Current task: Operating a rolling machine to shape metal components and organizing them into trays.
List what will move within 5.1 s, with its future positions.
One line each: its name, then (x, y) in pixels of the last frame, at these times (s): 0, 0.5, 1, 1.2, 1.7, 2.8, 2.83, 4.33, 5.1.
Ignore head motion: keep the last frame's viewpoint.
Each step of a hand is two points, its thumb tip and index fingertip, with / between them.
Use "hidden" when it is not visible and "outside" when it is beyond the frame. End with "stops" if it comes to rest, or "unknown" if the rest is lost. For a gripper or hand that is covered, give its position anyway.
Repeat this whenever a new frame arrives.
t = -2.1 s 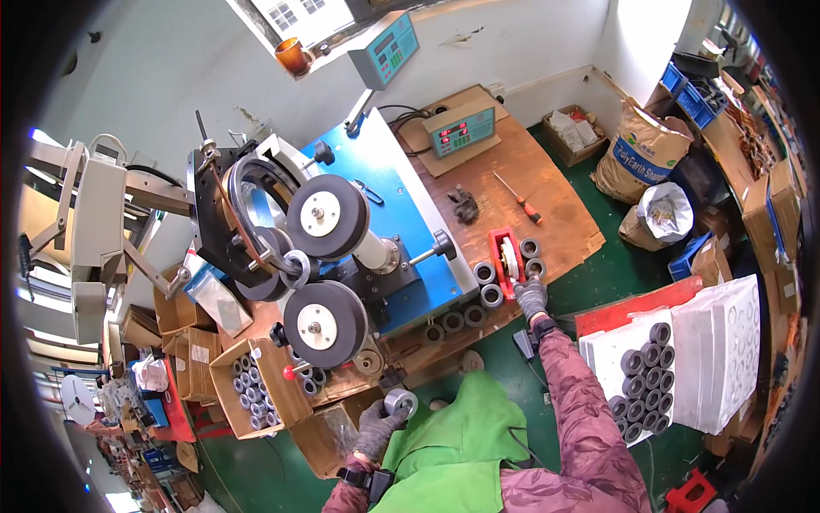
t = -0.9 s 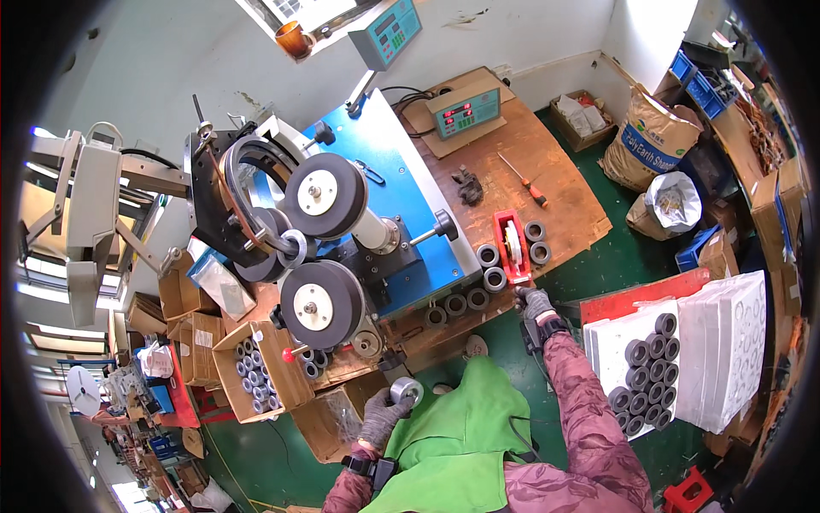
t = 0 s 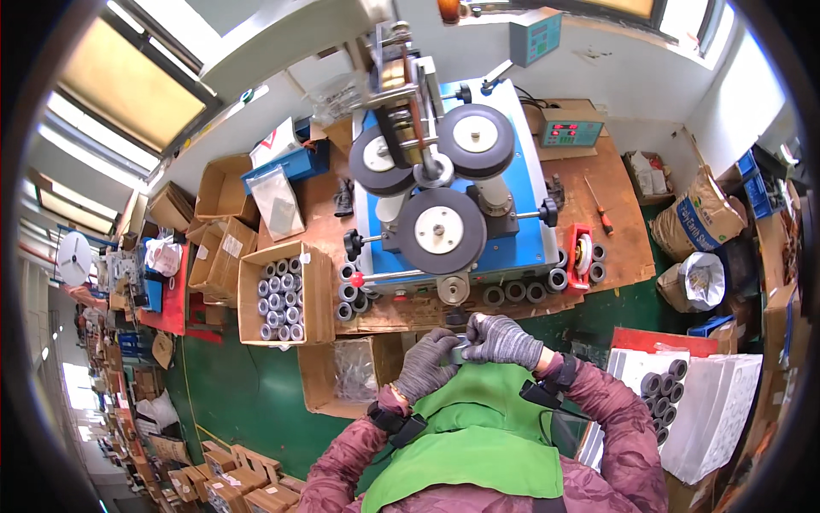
tape-wrapped metal ring: (459, 348) (383, 339) (307, 311) (326, 279) hidden hidden hidden hidden hidden
bunch of dark metal rings: hidden hidden hidden hidden hidden hidden hidden (617, 446) (606, 468)
left hand: (457, 364)/(457, 342) (382, 352)/(390, 334) (307, 313)/(305, 311) (332, 287)/(330, 281) (319, 294)/(316, 288) (500, 398)/(501, 389) (493, 390)/(493, 381) (479, 368)/(481, 359) (600, 457)/(603, 446)
right hand: (463, 356)/(475, 337) (508, 357)/(519, 340) (549, 409)/(548, 404) (557, 424)/(561, 420) (543, 454)/(549, 459) outside outside (605, 448)/(609, 444) (593, 467)/(597, 460)

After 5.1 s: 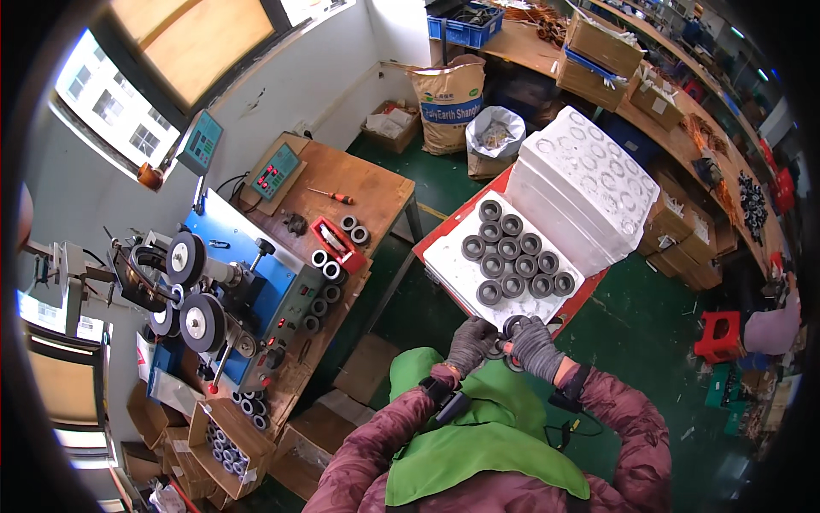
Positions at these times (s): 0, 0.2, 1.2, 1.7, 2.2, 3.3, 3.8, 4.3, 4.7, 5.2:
bunch of dark metal rings: (507, 342) (507, 347) (516, 321) stops
bunch of dark metal rings: (497, 222) (497, 222) (497, 222) (497, 222) (497, 222) (495, 222) (502, 261) (491, 278) (499, 279) (499, 279)
left hand: (500, 340)/(493, 330) (472, 328)/(471, 328) (303, 470)/(305, 473) (294, 470)/(299, 472) (299, 456)/(303, 460) (317, 455)/(322, 457) (327, 446)/(331, 447) (310, 420)/(310, 420) (316, 416)/(319, 418) (311, 423)/(318, 426)
right hand: (508, 351)/(506, 342) (506, 356)/(511, 343) (517, 323)/(517, 318) (524, 316)/(525, 309) (512, 301)/(511, 286) (496, 231)/(500, 221) (512, 264)/(514, 248) (499, 288)/(505, 275) (513, 276)/(520, 265) (516, 260)/(517, 255)

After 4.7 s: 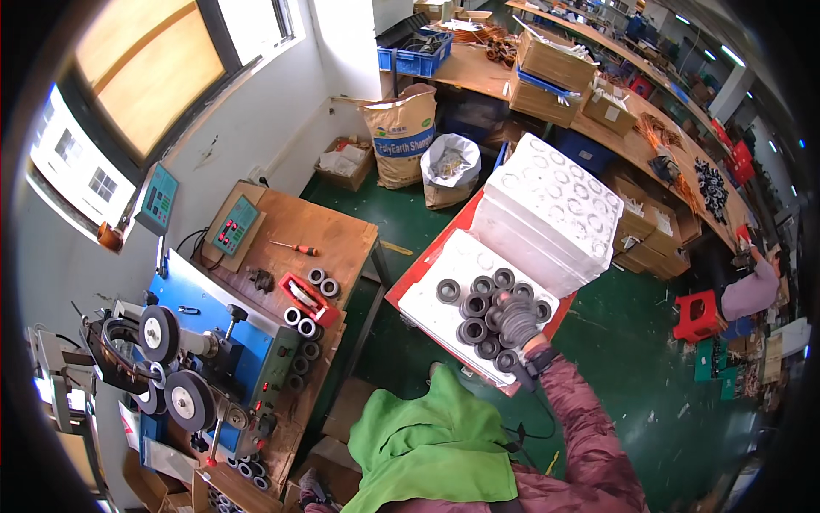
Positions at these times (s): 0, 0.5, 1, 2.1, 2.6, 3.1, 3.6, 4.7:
bunch of dark metal rings: (496, 285) (487, 288) (520, 297) (504, 351) (507, 349) (507, 349) hidden hidden
bunch of dark metal rings: hidden hidden hidden (530, 308) (526, 307) (528, 311) (512, 348) (508, 348)
left hand: (315, 467)/(318, 468) (312, 474)/(319, 476) (316, 467)/(321, 468) (331, 463)/(328, 463) (328, 456)/(330, 457) (337, 465)/(340, 468) (341, 474)/(338, 469) (329, 464)/(329, 464)
right hand: (494, 312)/(499, 299) (493, 293)/(493, 288) (530, 310)/(526, 291) (510, 353)/(508, 346) (528, 319)/(534, 304) (535, 323)/(532, 303) (513, 342)/(511, 322) (511, 331)/(518, 315)

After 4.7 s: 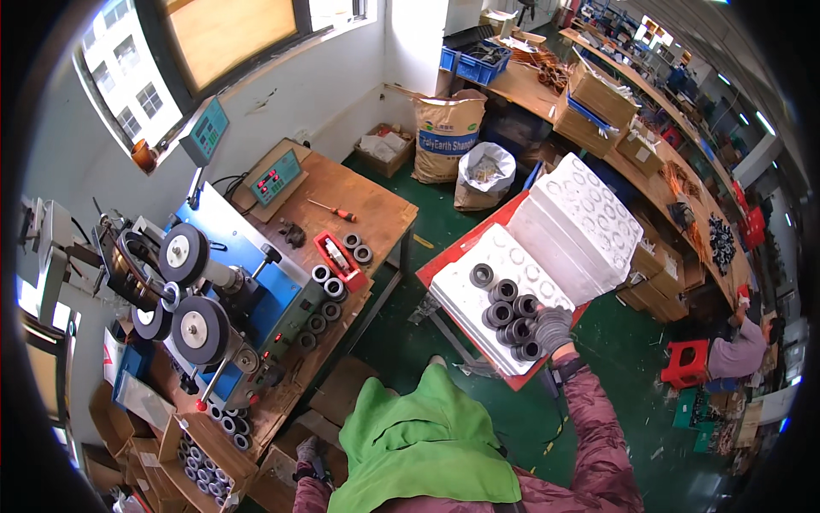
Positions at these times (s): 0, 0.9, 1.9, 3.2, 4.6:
dark metal ring: (482, 274) (519, 269) hidden hidden hidden
left hand: (317, 438)/(317, 438) (339, 453)/(338, 454) (292, 421)/(303, 423) (265, 395)/(278, 384) (254, 399)/(266, 387)
right hand: (529, 322)/(537, 310) (519, 285)/(529, 276) (415, 350)/(420, 344) (379, 315)/(379, 306) (428, 322)/(432, 324)

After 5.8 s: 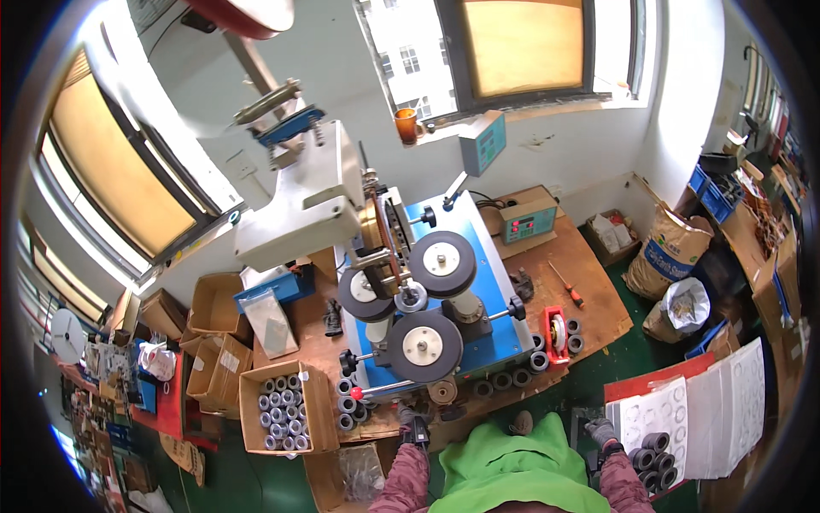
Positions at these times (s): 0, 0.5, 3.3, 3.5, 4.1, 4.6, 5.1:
tape-wrapped metal ring: (410, 296) (410, 296) (412, 323) (426, 328) (423, 447) (397, 434) (372, 420)
thin strip of clear tape: hidden hidden hidden hidden (513, 418) (508, 439) hidden
left hand: (395, 405)/(410, 405) (394, 402)/(410, 399) (426, 315)/(420, 307) (439, 326)/(434, 315) (442, 443)/(448, 438) (381, 433)/(375, 429) (388, 443)/(385, 441)
right hand: (585, 426)/(586, 429) (588, 419)/(590, 420) (430, 300)/(427, 295) (445, 309)/(428, 304) (532, 399)/(531, 408) (566, 448)/(562, 453) (677, 455)/(690, 456)

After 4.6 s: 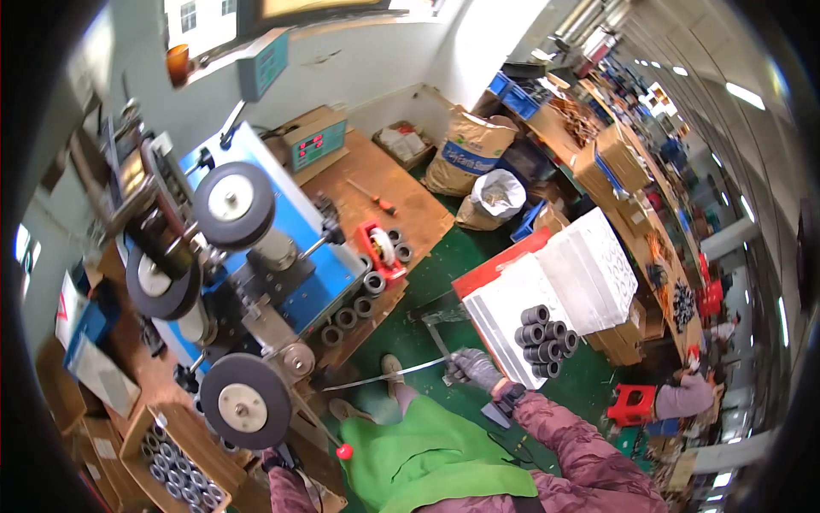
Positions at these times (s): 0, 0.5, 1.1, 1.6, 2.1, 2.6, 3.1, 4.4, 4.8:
tape-wrapped metal ring: (282, 432) (252, 430) stops
black roller with red-knob lever: (245, 403) (245, 403) (245, 403) (245, 403) (245, 403) (245, 403) (245, 403) (274, 306) (259, 295)
dark metal ring: hidden (568, 344) (551, 322) (274, 319) (216, 268) (216, 270) (217, 264) (218, 265) (210, 257)
left hand: (266, 432)/(258, 430) (280, 440)/(276, 439) (285, 449)/(281, 445) (268, 501)/(268, 498) (192, 488)/(191, 475) (216, 293)/(223, 283) (229, 275)/(225, 267) (239, 401)/(228, 378) (214, 378)/(212, 378)
right hand: (453, 357)/(451, 363) (565, 321)/(577, 318) (537, 333)/(545, 313) (290, 333)/(269, 295) (230, 289)/(208, 241) (232, 261)/(210, 241) (226, 279)/(207, 233) (249, 257)/(217, 243) (361, 228)/(348, 205)

